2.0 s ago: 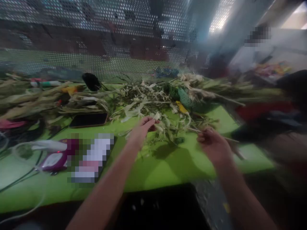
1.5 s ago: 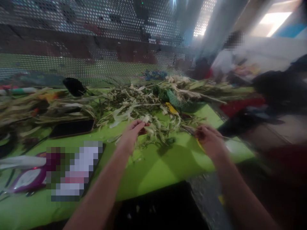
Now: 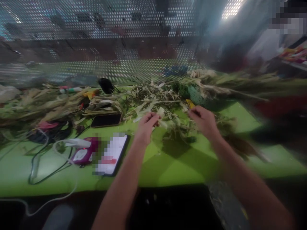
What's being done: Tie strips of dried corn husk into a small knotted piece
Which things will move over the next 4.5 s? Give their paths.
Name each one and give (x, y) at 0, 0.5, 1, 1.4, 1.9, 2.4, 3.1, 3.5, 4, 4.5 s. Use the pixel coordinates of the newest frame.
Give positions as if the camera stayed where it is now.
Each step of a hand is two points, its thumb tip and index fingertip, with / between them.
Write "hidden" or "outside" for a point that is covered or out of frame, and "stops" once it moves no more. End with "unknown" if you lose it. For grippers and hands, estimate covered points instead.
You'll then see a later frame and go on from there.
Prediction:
long pale corn husk strip: hidden (154, 126) (155, 125) (155, 120) (154, 120) (159, 117) (169, 106) (184, 101) (179, 112) (180, 109)
short corn husk scrap: (161, 113) (185, 148) (180, 146) (180, 146) (180, 146) (180, 146) (180, 146) hidden hidden hidden
thin stick: (188, 110) (181, 120) (180, 121) hidden hidden hidden hidden hidden hidden hidden
left hand: (161, 116)/(161, 119) (182, 147)/(181, 149) (155, 121)/(154, 121) (149, 122)/(149, 122) (146, 119)/(146, 119) (153, 118)/(153, 116) (161, 109)/(161, 107) (179, 110)/(176, 110) (170, 110)/(169, 110) (174, 108)/(171, 108)
right hand: (187, 113)/(187, 117) (182, 121)/(181, 122) (181, 122)/(180, 122) (173, 131)/(168, 129) (176, 123)/(175, 123) (176, 119)/(176, 120) (178, 112)/(177, 112) (183, 107)/(183, 107) (181, 111)/(182, 111) (186, 106)/(188, 106)

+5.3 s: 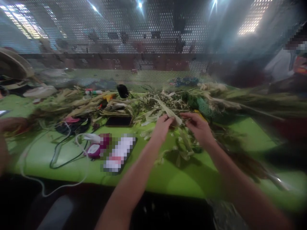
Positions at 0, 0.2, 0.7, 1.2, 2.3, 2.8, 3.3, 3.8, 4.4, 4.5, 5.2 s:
long pale corn husk strip: (171, 114) (173, 111) (177, 112) (178, 113) (177, 112) (181, 112) (177, 112) (183, 111) (184, 111) (184, 111) (190, 112)
left hand: (175, 118)/(176, 119) (179, 119)/(178, 120) (183, 119)/(182, 123) (186, 124)/(185, 123) (183, 123)/(182, 125) (186, 127)/(184, 128) (182, 123)/(182, 126) (182, 121)/(183, 124) (184, 123)/(181, 122) (184, 124)/(180, 122) (189, 126)/(188, 125)
right hand: (186, 123)/(181, 116) (184, 126)/(179, 123) (183, 125)/(184, 125) (183, 125)/(185, 118) (183, 125)/(183, 125) (185, 124)/(186, 125) (184, 125)/(183, 122) (185, 122)/(187, 122) (186, 121)/(189, 119) (186, 121)/(189, 119) (187, 120)/(191, 118)

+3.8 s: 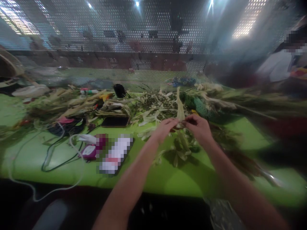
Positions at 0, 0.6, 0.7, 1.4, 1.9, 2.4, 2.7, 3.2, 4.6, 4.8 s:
long pale corn husk strip: (180, 111) (182, 111) (182, 111) (187, 112) (183, 111) (187, 115) (182, 112) (172, 113) (176, 113) (177, 113)
left hand: (180, 121)/(180, 124) (181, 123)/(178, 122) (181, 124)/(178, 122) (186, 126)/(185, 125) (182, 126)/(185, 130) (186, 130)/(183, 126) (184, 128)/(182, 125) (179, 122)/(175, 121) (181, 124)/(179, 124) (183, 126)/(180, 125)
right hand: (182, 122)/(184, 122) (184, 121)/(186, 119) (183, 121)/(186, 119) (184, 120)/(189, 118) (184, 120)/(185, 119) (185, 119)/(188, 120) (182, 122)/(183, 121) (178, 127)/(177, 125) (182, 124)/(182, 124) (182, 124)/(183, 124)

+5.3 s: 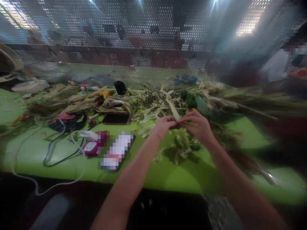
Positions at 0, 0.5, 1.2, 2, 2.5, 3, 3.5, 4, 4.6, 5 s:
long pale corn husk strip: (175, 112) (180, 110) (177, 112) (178, 112) (178, 113) (180, 113) (178, 114) (180, 114) (186, 114) (185, 113)

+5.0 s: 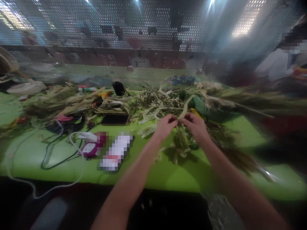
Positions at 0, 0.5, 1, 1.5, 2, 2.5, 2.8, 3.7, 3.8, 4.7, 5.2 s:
long pale corn husk strip: (184, 112) (186, 114) (186, 113) (185, 117) (184, 116) (184, 116) (179, 112) (184, 118) (184, 118) stops
right hand: (180, 120)/(181, 119) (180, 121)/(183, 120) (184, 118)/(182, 116) (185, 118)/(188, 119) (181, 119)/(183, 121) (180, 120)/(183, 122) (181, 120)/(182, 117) (179, 123)/(179, 122) (179, 123)/(180, 122) (180, 122)/(180, 120) (181, 120)/(183, 119)

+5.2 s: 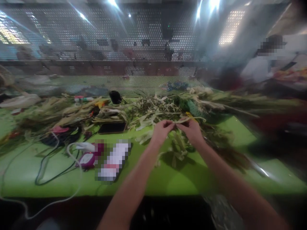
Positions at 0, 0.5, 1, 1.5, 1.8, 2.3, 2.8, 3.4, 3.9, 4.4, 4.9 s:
yellow-handled scissors: hidden (231, 158) (227, 157) (228, 156) (224, 154) (219, 151) (196, 145) (192, 142) (196, 143) (213, 153) (216, 155)
long pale corn husk strip: (181, 121) (179, 117) (178, 117) (177, 116) (177, 117) (178, 118) (181, 119) (181, 121) (175, 124) (174, 123) (178, 123)
left hand: (177, 124)/(174, 124) (174, 121)/(171, 120) (174, 121)/(170, 120) (173, 121)/(169, 120) (173, 121)/(170, 120) (175, 122)/(172, 122) (177, 123)/(175, 123) (178, 123)/(176, 125) (177, 123)/(175, 124) (177, 123)/(175, 124) (180, 125)/(178, 125)
right hand: (176, 124)/(178, 123) (230, 141)/(227, 136) (233, 151)/(226, 147) (230, 148)/(227, 141) (229, 161)/(226, 149) (217, 155)/(212, 144) (191, 148)/(189, 138) (186, 143)/(186, 136) (190, 143)/(190, 137) (216, 151)/(213, 144) (181, 127)/(178, 122)

